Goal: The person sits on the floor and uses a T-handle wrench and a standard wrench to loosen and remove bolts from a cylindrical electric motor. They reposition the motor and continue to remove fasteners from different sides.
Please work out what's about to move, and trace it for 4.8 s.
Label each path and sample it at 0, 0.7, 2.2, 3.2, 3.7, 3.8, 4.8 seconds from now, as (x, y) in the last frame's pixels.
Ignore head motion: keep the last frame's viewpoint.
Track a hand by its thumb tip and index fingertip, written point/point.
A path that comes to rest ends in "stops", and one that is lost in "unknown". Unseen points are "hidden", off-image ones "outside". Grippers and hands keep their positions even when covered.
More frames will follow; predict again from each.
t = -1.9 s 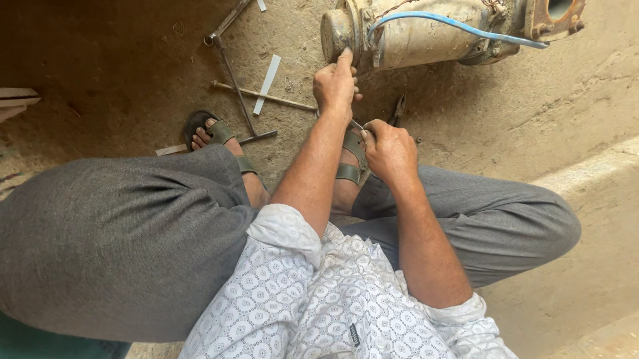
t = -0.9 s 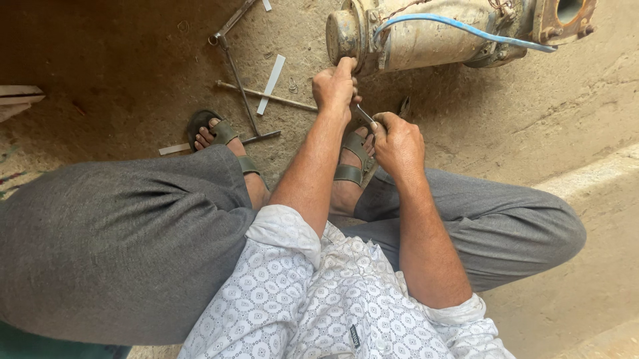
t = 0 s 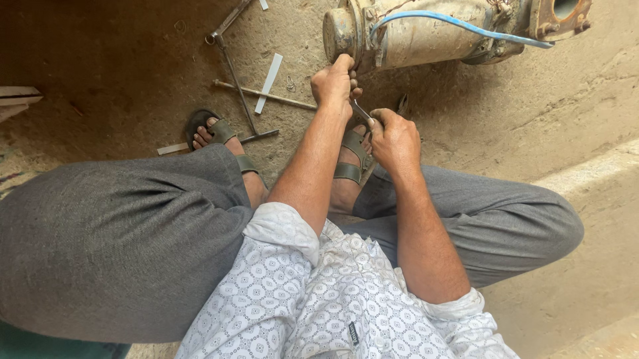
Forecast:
small steel open-ended wrench: (369, 121) (361, 124) (356, 122) stops
right hand: (370, 118)/(372, 113) (360, 122)/(362, 118) (356, 123)/(358, 119) stops

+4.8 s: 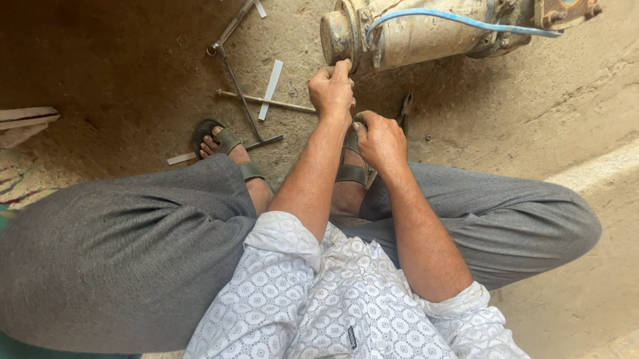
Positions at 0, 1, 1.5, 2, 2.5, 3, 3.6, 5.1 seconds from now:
small steel open-ended wrench: (355, 122) (357, 121) (355, 121) (356, 122) (355, 122) (356, 122) (373, 113) (381, 120)
left hand: (346, 61)/(348, 71) (346, 60)/(345, 73) (344, 60)/(345, 73) (344, 62)/(346, 75) (345, 62)/(346, 77) (343, 59)/(344, 71) (312, 96)/(313, 105) (346, 20)/(320, 15)
right hand: (356, 124)/(358, 120) (356, 124)/(358, 121) (356, 125)/(357, 120) (355, 125)/(357, 120) (354, 126)/(357, 120) (355, 126)/(358, 120) (374, 114)/(377, 110) outside

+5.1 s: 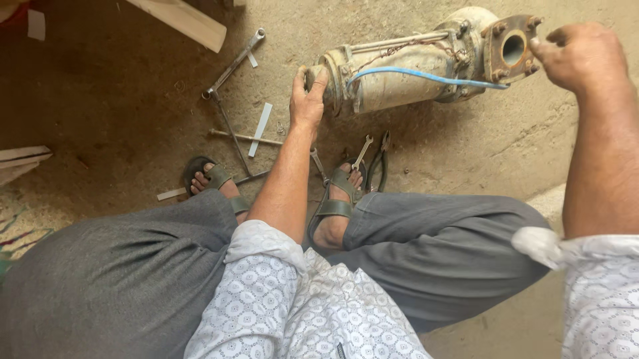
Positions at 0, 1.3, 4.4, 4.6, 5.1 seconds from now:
cylindrical electric pump motor with blue cable: (417, 70) (407, 112) (413, 80) (419, 82) (419, 82)
small steel open-ended wrench: (361, 154) (361, 154) (361, 154) (361, 154) (445, 134)
left hand: (326, 67)/(303, 62) (316, 91)/(307, 83) (316, 103)/(307, 100) (313, 130)/(307, 133) (321, 146)/(314, 142)
right hand: (538, 40)/(558, 37) (506, 91)/(511, 95) unknown

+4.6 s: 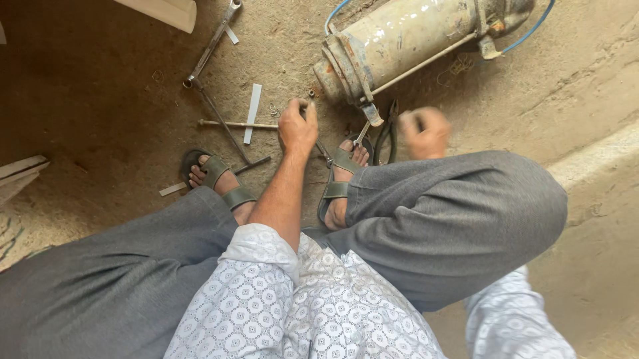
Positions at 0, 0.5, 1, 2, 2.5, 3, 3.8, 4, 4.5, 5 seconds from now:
small steel open-ended wrench: (362, 133) (457, 104) (627, 52) (352, 122) (353, 125) (355, 117) (351, 122) (354, 122) (354, 117) (352, 116)
left hand: (314, 100)/(307, 103) (324, 117)/(316, 113) (339, 102)/(333, 102) (360, 97)/(355, 100) (361, 101)/(357, 110) (363, 100)/(360, 109) (363, 95)/(362, 103) (365, 97)/(362, 102) (366, 91)/(361, 99) (439, 116)/(436, 101)
right hand: (406, 107)/(411, 111) (365, 122)/(368, 116) (592, 62)/(579, 65) (356, 115)/(359, 117) (355, 123)/(360, 126) (358, 125)/(366, 126) (359, 110)/(355, 126) (360, 112)/(360, 119) (356, 113)/(361, 116) (366, 107)/(356, 121)

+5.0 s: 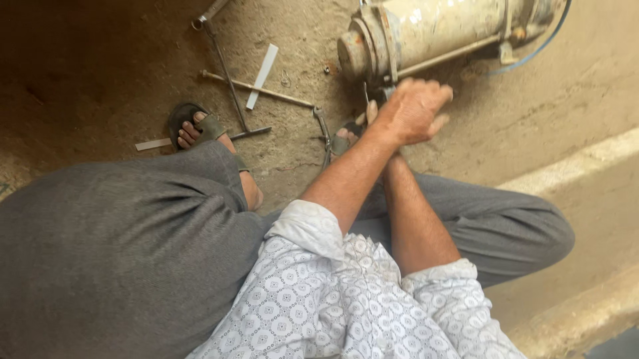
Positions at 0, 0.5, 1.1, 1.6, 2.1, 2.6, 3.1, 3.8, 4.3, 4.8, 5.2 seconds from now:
small steel open-ended wrench: (367, 100) (366, 107) (362, 113) (364, 111) (356, 101) (359, 103) (361, 94) (367, 106) stops
left hand: (436, 117)/(436, 103) (419, 137)/(412, 132) (404, 146)/(401, 141) (433, 146)/(413, 133) (437, 140)/(432, 119) (430, 131)/(426, 118) (353, 84)/(344, 92) (374, 98)/(364, 92) (373, 91)/(365, 90) (366, 91)/(362, 83) (366, 93)/(347, 78)
right hand: (368, 96)/(353, 109) (363, 113)/(350, 124) (355, 124)/(345, 134) (363, 123)/(355, 133) (341, 101)/(336, 112) (352, 99)/(346, 105) (365, 95)/(368, 107) (364, 115)/(367, 117) (364, 113)/(368, 121) (358, 108)/(361, 112) (355, 106)/(360, 104)

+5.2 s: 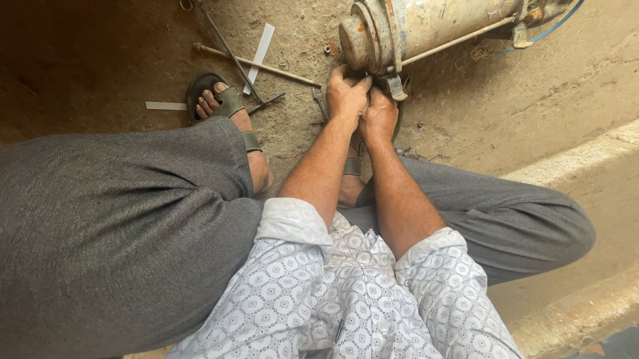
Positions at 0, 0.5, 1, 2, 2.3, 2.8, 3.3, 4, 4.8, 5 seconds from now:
left hand: (371, 76)/(350, 61) (368, 72)/(335, 40) (427, 118)/(434, 102) (466, 126)/(427, 115) (459, 96)/(438, 81) (366, 67)/(368, 84) (374, 72)/(369, 79) (371, 74)/(363, 80) stops
right hand: (359, 91)/(365, 89) (363, 82)/(357, 88) (376, 90)/(362, 96) (352, 114)/(342, 122) (371, 104)/(367, 110) (373, 97)/(375, 97) (365, 104)/(370, 108) (366, 103)/(374, 101) (362, 111)/(370, 111) (365, 110)/(370, 111)

